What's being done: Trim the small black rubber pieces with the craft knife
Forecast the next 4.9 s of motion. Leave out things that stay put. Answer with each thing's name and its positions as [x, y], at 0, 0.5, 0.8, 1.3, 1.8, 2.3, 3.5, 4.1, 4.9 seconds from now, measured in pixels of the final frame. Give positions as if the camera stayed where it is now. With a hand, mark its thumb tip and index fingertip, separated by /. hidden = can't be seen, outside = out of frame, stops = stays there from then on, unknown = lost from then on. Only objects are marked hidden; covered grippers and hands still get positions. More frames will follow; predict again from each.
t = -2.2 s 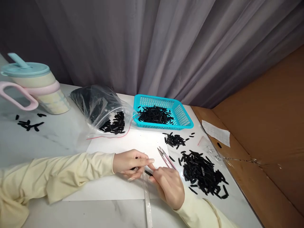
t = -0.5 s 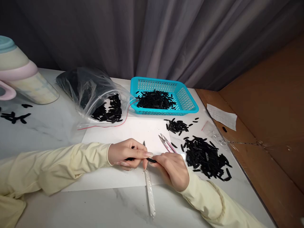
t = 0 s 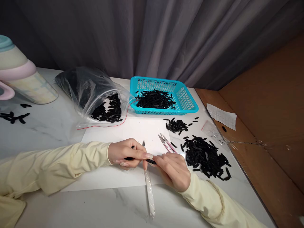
small black rubber piece: [151, 161] [151, 160] [152, 159] [153, 152] [154, 153] [156, 146] [151, 156] stops
handful of black rubber pieces: [129, 158] [129, 159] [129, 158] [130, 156] [130, 157] hidden hidden [133, 162] [134, 163]
left hand: [151, 156]/[145, 170] [151, 154]/[143, 172] [151, 154]/[143, 171] [149, 149]/[144, 165] [150, 150]/[145, 164] [151, 144]/[130, 159] [151, 151]/[141, 165] [150, 147]/[140, 166] [149, 149]/[139, 165]
right hand: [157, 162]/[151, 159] [159, 162]/[151, 157] [156, 161]/[151, 152] [156, 157]/[151, 149] [153, 157]/[146, 150] [154, 150]/[155, 151] [152, 161]/[151, 158] [153, 160]/[150, 159] [156, 159]/[154, 157]

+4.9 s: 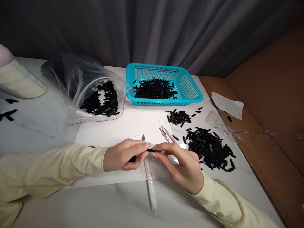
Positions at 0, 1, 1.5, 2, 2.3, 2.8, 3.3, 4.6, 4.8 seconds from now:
small black rubber piece: [151, 150] [151, 153] [149, 152] [147, 153] [171, 101] hidden hidden hidden hidden
small black rubber piece: hidden hidden hidden hidden hidden hidden [135, 135] [149, 150] [149, 150]
handful of black rubber pieces: [133, 159] [132, 163] [132, 162] [131, 161] [130, 148] [128, 141] [129, 146] hidden hidden
left hand: [149, 144]/[139, 161] [149, 149]/[138, 164] [149, 147]/[137, 163] [149, 145]/[135, 165] [147, 131]/[141, 154] [142, 116]/[139, 141] [145, 120]/[130, 147] [153, 141]/[140, 149] [152, 141]/[141, 151]
right hand: [157, 154]/[155, 152] [161, 152]/[156, 157] [162, 153]/[154, 157] [162, 156]/[150, 157] [179, 105]/[169, 102] [138, 128]/[130, 128] [138, 136]/[140, 139] [158, 154]/[148, 151] [157, 154]/[147, 151]

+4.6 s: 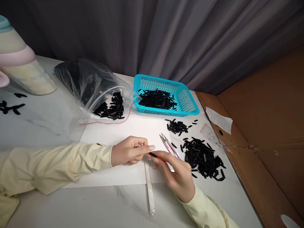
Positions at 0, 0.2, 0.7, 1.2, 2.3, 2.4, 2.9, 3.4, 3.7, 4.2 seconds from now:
small black rubber piece: [152, 155] [152, 154] [152, 154] [155, 151] [156, 151] [156, 151] [172, 125] hidden hidden hidden
handful of black rubber pieces: hidden hidden hidden hidden [135, 147] [135, 147] [133, 147] [134, 147] [131, 150] [129, 150]
left hand: [158, 146]/[144, 153] [156, 146]/[144, 155] [156, 148]/[144, 154] [155, 144]/[142, 156] [152, 152]/[159, 151] [153, 153]/[159, 150] [147, 130]/[160, 144] [143, 124]/[155, 140] [146, 126]/[156, 144] [149, 128]/[157, 150]
right hand: [160, 159]/[151, 155] [159, 158]/[151, 155] [157, 159]/[151, 156] [160, 155]/[155, 152] [159, 154]/[156, 149] [160, 154]/[157, 149] [176, 130]/[172, 125] [144, 140]/[138, 140] [143, 145]/[142, 149] [138, 148]/[130, 146]

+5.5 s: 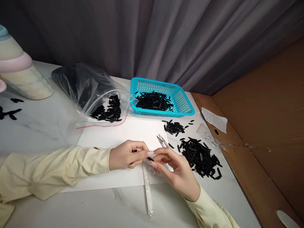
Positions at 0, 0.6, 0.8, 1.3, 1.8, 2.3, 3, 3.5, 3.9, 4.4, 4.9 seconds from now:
small black rubber piece: [150, 159] [158, 158] [154, 161] [153, 158] [153, 159] [150, 159] stops
handful of black rubber pieces: [134, 151] hidden hidden hidden hidden hidden [134, 164] [133, 164] [133, 163] [131, 160] [131, 160]
left hand: [155, 153]/[146, 159] [154, 152]/[135, 171] [155, 154]/[140, 173] [155, 154]/[141, 167] [152, 154]/[141, 167] [152, 151]/[137, 169] [150, 153]/[134, 169] [149, 152]/[137, 169] [149, 151]/[139, 168] [148, 147]/[137, 167] [148, 148]/[134, 168]
right hand: [152, 163]/[152, 156] [152, 162]/[168, 166] [147, 168]/[164, 169] [150, 163]/[151, 158] [152, 162]/[149, 160] [152, 161]/[147, 159] [154, 160]/[147, 166] [156, 160]/[150, 163] [155, 161]/[150, 160] [153, 163]/[152, 157] [153, 163]/[152, 157]

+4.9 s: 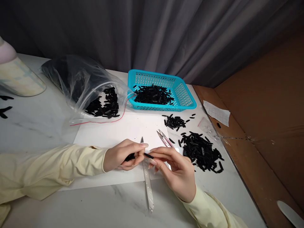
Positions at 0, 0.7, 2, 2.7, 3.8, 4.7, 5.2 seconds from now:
small black rubber piece: hidden hidden [151, 154] [155, 152] [155, 159] [153, 157] [152, 157]
left hand: [147, 144]/[134, 165] [144, 132]/[152, 152] [153, 140]/[148, 150] [150, 138]/[150, 153] [155, 153]/[142, 164] [151, 153]/[141, 162] [151, 147]/[130, 158]
right hand: [153, 159]/[152, 154] [167, 100]/[166, 92] [154, 152]/[152, 152] [153, 155]/[149, 151] [145, 165]/[161, 169] [151, 159]/[151, 164] [152, 160]/[151, 164]

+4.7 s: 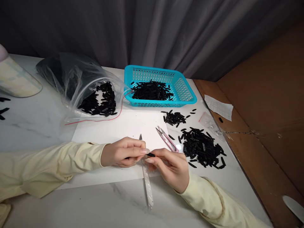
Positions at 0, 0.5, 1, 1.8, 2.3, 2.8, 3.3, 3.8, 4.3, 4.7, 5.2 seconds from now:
small black rubber piece: [151, 155] [150, 154] [150, 155] [149, 156] [171, 137] hidden hidden hidden hidden hidden hidden
small black rubber piece: hidden hidden hidden hidden hidden hidden [136, 145] [152, 147] [145, 148] [152, 138] [153, 137]
handful of black rubber pieces: [127, 158] [127, 155] [128, 156] [128, 158] [125, 149] [127, 144] [125, 149] [125, 156] [126, 155] hidden hidden
left hand: [149, 150]/[138, 160] [149, 144]/[127, 156] [149, 148]/[130, 157] [149, 151]/[131, 161] [147, 134]/[136, 150] [137, 125]/[146, 134] [139, 124]/[148, 138] [148, 138]/[145, 165] [147, 140]/[131, 160] [147, 138]/[121, 149] [144, 149]/[123, 151]
right hand: [149, 156]/[149, 161] [150, 158]/[149, 161] [150, 158]/[148, 161] [149, 158]/[147, 161] [177, 138]/[172, 137] [182, 134]/[173, 130] [139, 143]/[138, 148] [152, 146]/[158, 148] [148, 144]/[150, 152] [155, 137]/[156, 137] [153, 139]/[153, 136]

